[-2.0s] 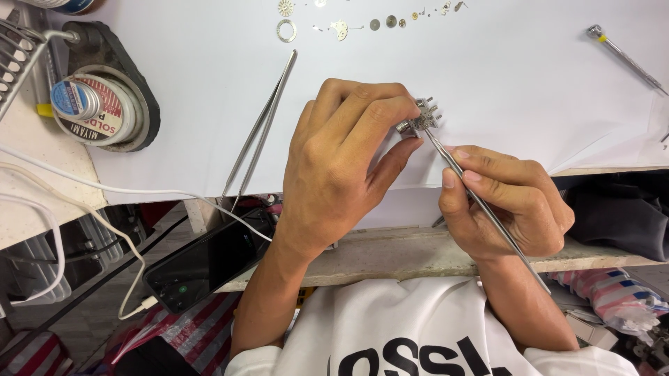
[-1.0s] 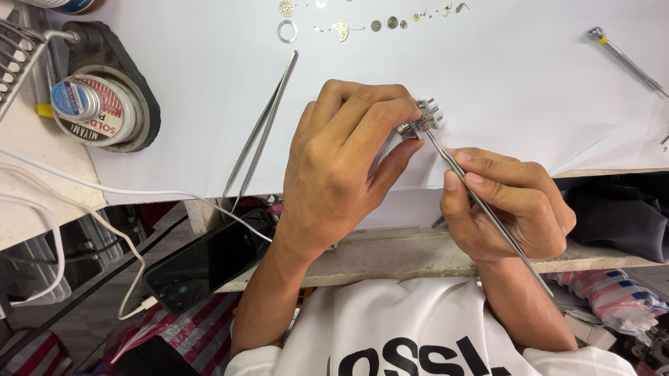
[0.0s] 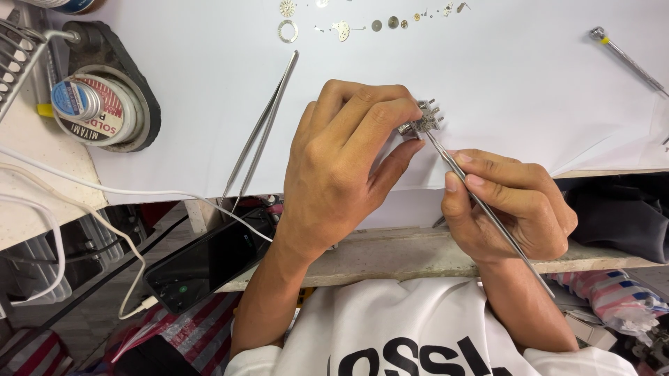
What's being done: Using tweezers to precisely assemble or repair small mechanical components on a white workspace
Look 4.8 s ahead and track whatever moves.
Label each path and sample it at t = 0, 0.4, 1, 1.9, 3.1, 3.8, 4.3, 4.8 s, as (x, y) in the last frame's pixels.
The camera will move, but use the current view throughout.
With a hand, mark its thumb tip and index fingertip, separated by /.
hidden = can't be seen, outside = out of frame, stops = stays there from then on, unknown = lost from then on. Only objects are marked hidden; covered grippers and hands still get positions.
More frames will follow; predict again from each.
steel fine-tip tweezers: (489, 212) (487, 211) (486, 212) (487, 212) (561, 181) (556, 187) stops
left hand: (420, 127)/(416, 117) (421, 127)/(415, 116) (422, 127)/(416, 117) (420, 128)/(418, 119) (425, 126)/(418, 103) (417, 120)/(417, 120) stops
right hand: (454, 172)/(477, 185) (454, 172)/(474, 184) (453, 175)/(474, 184) (453, 175)/(473, 186) (483, 139)/(515, 142) (472, 142)/(499, 146) (476, 144)/(499, 151) (477, 145)/(499, 155)

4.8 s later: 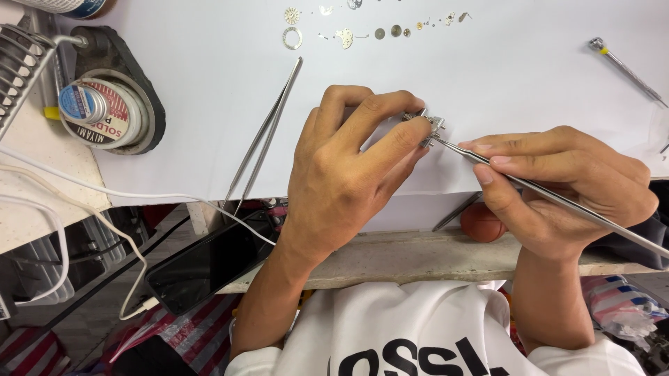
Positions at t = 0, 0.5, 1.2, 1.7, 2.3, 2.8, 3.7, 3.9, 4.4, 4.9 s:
steel fine-tip tweezers: (553, 196) (549, 201) (549, 202) (544, 207) (551, 205) (551, 205) (531, 210) (514, 220) (487, 221) (470, 222)
left hand: (414, 125)/(420, 130) (415, 126)/(419, 125) (415, 125)/(420, 133) (417, 123)/(422, 131) (422, 129)/(425, 133) (413, 123)/(429, 131) (440, 141)/(418, 109) (439, 137)/(422, 116) (442, 150)/(409, 133) (429, 135)/(418, 120)
right hand: (478, 153)/(499, 163) (474, 156)/(494, 168) (476, 153)/(495, 164) (474, 158)/(490, 169) (478, 154)/(495, 167) (478, 158)/(494, 169) (472, 163)/(489, 169) (467, 171)/(480, 179) (460, 181)/(475, 188) (446, 184)/(458, 191)

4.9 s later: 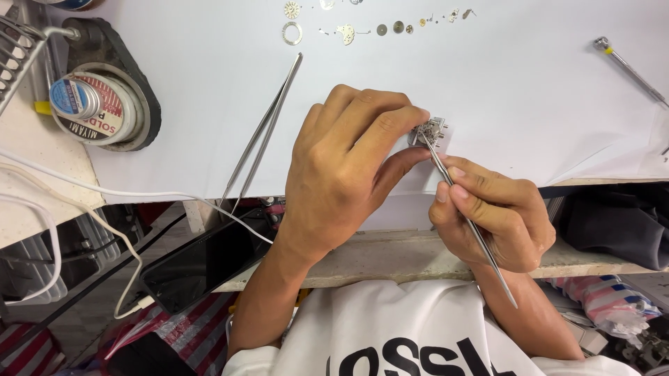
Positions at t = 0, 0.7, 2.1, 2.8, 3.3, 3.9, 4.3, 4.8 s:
steel fine-tip tweezers: (470, 222) (474, 224) (478, 223) (478, 225) (478, 226) (481, 226) (481, 226) (499, 225)
right hand: (446, 184)/(458, 191) (449, 186)/(466, 195) (452, 181)/(466, 191) (450, 186)/(465, 194) (451, 183)/(466, 194) (452, 185)/(467, 193) (451, 184)/(468, 192) (464, 187)/(485, 193)

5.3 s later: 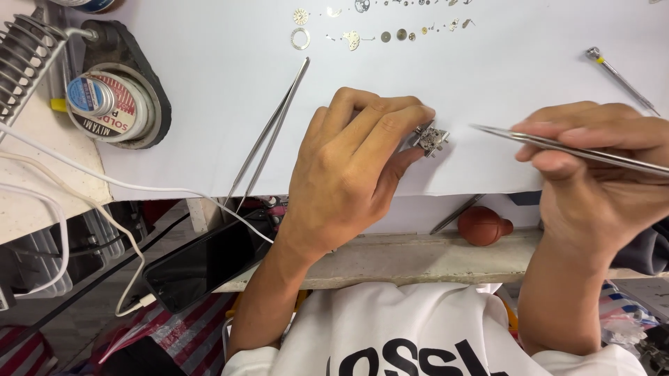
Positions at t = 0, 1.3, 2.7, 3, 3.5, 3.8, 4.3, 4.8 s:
steel fine-tip tweezers: (585, 154) (556, 179) (562, 175) (557, 181) (527, 219) (530, 217) stops
watch movement in metal holder: (431, 139) (434, 137) (430, 138) (427, 138) (425, 133) (432, 128) stops
left hand: (426, 138)/(425, 116) (431, 132)/(424, 136) (443, 158)/(433, 114) (438, 141)/(423, 122) (442, 158)/(428, 118) (420, 133)/(425, 131) (417, 127)/(424, 142) (418, 129)/(424, 140)
right hand: (544, 156)/(571, 139) (499, 152)/(509, 153) (512, 162)/(516, 150) (508, 159)/(515, 156) (474, 182)/(504, 190) (470, 178)/(502, 187) (474, 174)/(507, 182) (473, 170)/(503, 181)

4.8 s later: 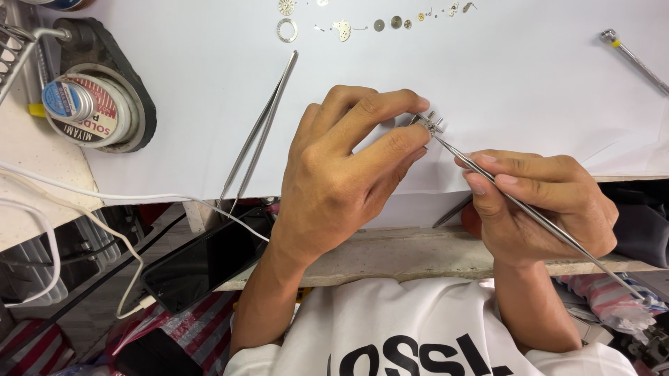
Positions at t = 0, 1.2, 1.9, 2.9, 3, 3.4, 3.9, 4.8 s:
steel fine-tip tweezers: (537, 216) (532, 216) (525, 222) (503, 222) (503, 222) (486, 222) (475, 222) (495, 220)
right hand: (473, 169)/(506, 180) (474, 169)/(503, 181) (463, 180)/(496, 189) (457, 179)/(485, 193) (458, 180)/(484, 193) (449, 176)/(471, 195) (448, 176)/(463, 193) (457, 175)/(483, 191)

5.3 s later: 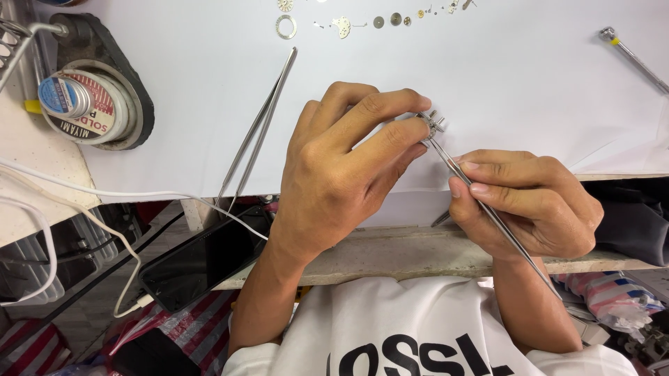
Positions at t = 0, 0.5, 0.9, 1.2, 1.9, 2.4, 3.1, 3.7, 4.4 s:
steel fine-tip tweezers: (494, 216) (499, 216) (499, 216) (499, 218) (498, 218) (498, 217) (525, 209) (607, 193) (528, 221)
left hand: (417, 126)/(418, 134) (415, 125)/(419, 136) (416, 126)/(421, 135) (420, 129)/(416, 132) (422, 131)/(418, 121) (422, 131)/(417, 124) (429, 137)/(418, 104) (415, 132)/(423, 114) (429, 137)/(418, 103)
right hand: (455, 174)/(482, 188) (463, 173)/(489, 189) (462, 173)/(488, 189) (456, 174)/(483, 187) (456, 172)/(483, 185) (457, 171)/(481, 186) (480, 178)/(518, 181) (556, 170)/(605, 174) (468, 166)/(494, 182)

